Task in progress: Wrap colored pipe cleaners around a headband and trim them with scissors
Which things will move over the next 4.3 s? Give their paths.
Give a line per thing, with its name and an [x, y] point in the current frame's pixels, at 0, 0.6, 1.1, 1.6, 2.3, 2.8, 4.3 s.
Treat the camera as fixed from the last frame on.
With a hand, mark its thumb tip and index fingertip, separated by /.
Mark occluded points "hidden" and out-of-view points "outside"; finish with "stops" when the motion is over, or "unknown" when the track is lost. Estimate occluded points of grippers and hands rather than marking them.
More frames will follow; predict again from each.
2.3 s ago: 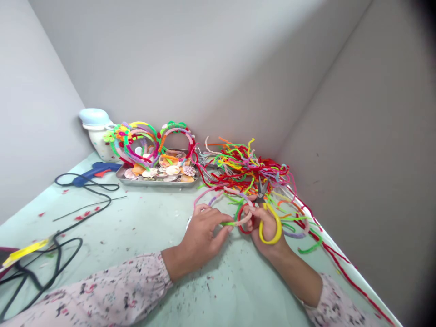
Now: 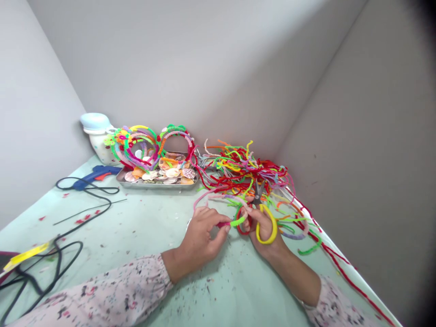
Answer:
right hand: [246, 207]/[247, 212] [244, 209]/[244, 204] [246, 211]/[249, 202] [246, 212]/[252, 204] [248, 213]/[252, 205] [248, 210]/[251, 203] [243, 212]/[245, 202]

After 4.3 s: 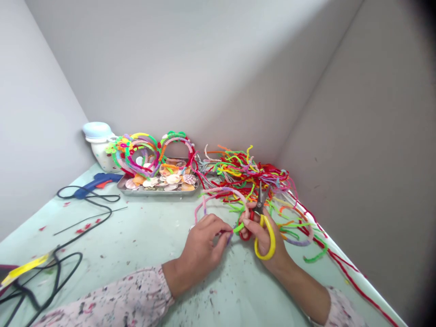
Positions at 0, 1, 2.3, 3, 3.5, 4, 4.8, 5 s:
pink, green and purple wrapped headband: [226, 211] [230, 202] [228, 210] [231, 207] [233, 205] [233, 205] [230, 212] [229, 214]
scissors with yellow and red handles: [260, 220] [259, 223] [255, 235] [257, 231] [260, 224] [259, 218] stops
left hand: [229, 233]/[233, 234] [219, 217]/[219, 221] [218, 222]/[217, 219] [217, 220]/[219, 219] [221, 225]/[220, 222] [224, 227]/[221, 225] [213, 213]/[215, 213] [213, 212]/[215, 215]
right hand: [245, 218]/[247, 208] [242, 221]/[249, 209] [243, 229]/[247, 218] [246, 225]/[249, 214] [246, 220]/[251, 207] [245, 216]/[248, 207] [245, 218]/[247, 205] [246, 216]/[255, 202]

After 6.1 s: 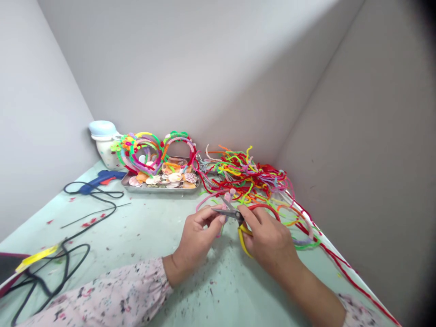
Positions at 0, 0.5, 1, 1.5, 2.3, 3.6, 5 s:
pink, green and purple wrapped headband: [223, 213] [222, 213] [222, 214] [222, 214] [224, 217] [220, 233] [219, 236]
scissors with yellow and red handles: [244, 220] [243, 220] [243, 220] [246, 220] [246, 222] [248, 235] [248, 234]
left hand: [224, 217]/[228, 211] [226, 218]/[229, 222] [226, 218]/[229, 222] [225, 217]/[228, 209] [228, 221]/[229, 227] [227, 235]/[229, 238] [229, 234]/[233, 237]
right hand: [247, 222]/[239, 208] [248, 224]/[238, 210] [253, 224]/[239, 212] [249, 224]/[238, 211] [253, 225]/[242, 213] [245, 237]/[242, 223] [241, 236]/[242, 223]

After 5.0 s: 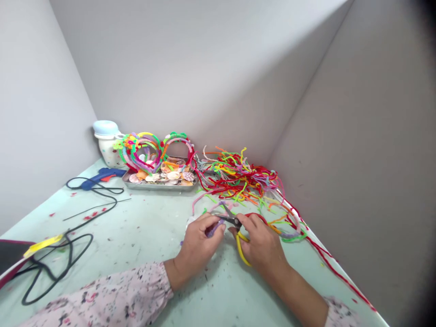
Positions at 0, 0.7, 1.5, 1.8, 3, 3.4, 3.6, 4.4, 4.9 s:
pink, green and purple wrapped headband: [215, 227] [216, 226] [222, 231] [223, 231] [219, 224] [219, 216] [220, 213] [234, 196] [211, 195]
scissors with yellow and red handles: [240, 226] [241, 228] [249, 225] [253, 226] [257, 220] [258, 219] [258, 220] [268, 218] [257, 228]
left hand: [223, 225]/[227, 228] [223, 226]/[228, 221] [228, 238]/[236, 231] [228, 236]/[235, 226] [227, 236]/[235, 228] [228, 237]/[238, 230] [228, 236]/[235, 231] [220, 218]/[216, 215] [208, 207]/[211, 217]
right hand: [235, 228]/[236, 216] [236, 228]/[235, 219] [237, 221]/[240, 212] [239, 222]/[242, 212] [243, 218]/[248, 209] [243, 218]/[250, 209] [244, 218]/[250, 208] [250, 216]/[259, 209] [241, 226]/[248, 210]

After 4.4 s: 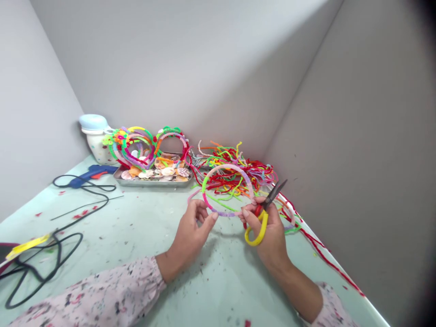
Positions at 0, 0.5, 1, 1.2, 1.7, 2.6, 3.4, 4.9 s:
pink, green and purple wrapped headband: [228, 191] [206, 190] [216, 202] [219, 207] [222, 212] [222, 218] [222, 215] [222, 212]
scissors with yellow and red handles: [262, 213] [251, 223] [235, 222] [234, 224] [233, 229] stops
left hand: [215, 213]/[210, 210] [202, 202]/[205, 212] [205, 209]/[204, 211] [205, 214]/[205, 212] stops
right hand: [245, 210]/[254, 203] [236, 221]/[243, 205] [233, 226]/[233, 212] [232, 227]/[232, 214] [235, 233]/[231, 219] [241, 234]/[231, 220] [233, 233]/[230, 222] [230, 230]/[232, 218]

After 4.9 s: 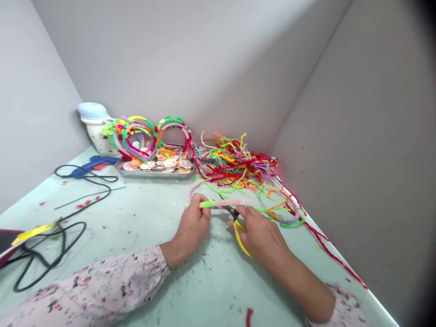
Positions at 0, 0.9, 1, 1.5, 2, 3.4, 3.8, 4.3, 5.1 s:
pink, green and purple wrapped headband: [225, 203] [223, 203] [223, 203] [222, 201] [223, 206] [203, 195] [203, 184] [207, 186] [208, 181]
scissors with yellow and red handles: [238, 220] [241, 220] [241, 220] [243, 217] [241, 220] [247, 213] [250, 215] [240, 220] [244, 231]
left hand: [207, 207]/[208, 207] [207, 206]/[208, 207] [207, 206]/[208, 206] [206, 206]/[207, 206] [207, 206]/[209, 206] [200, 192]/[204, 199] [202, 189]/[205, 198] [206, 191]/[208, 200] [207, 190]/[211, 204]
right hand: [233, 221]/[235, 210] [236, 222]/[238, 214] [237, 222]/[238, 214] [239, 218]/[240, 211] [235, 222]/[237, 212] [249, 220]/[240, 205] [250, 220]/[245, 209] [246, 228]/[235, 213] [216, 198]/[215, 197]

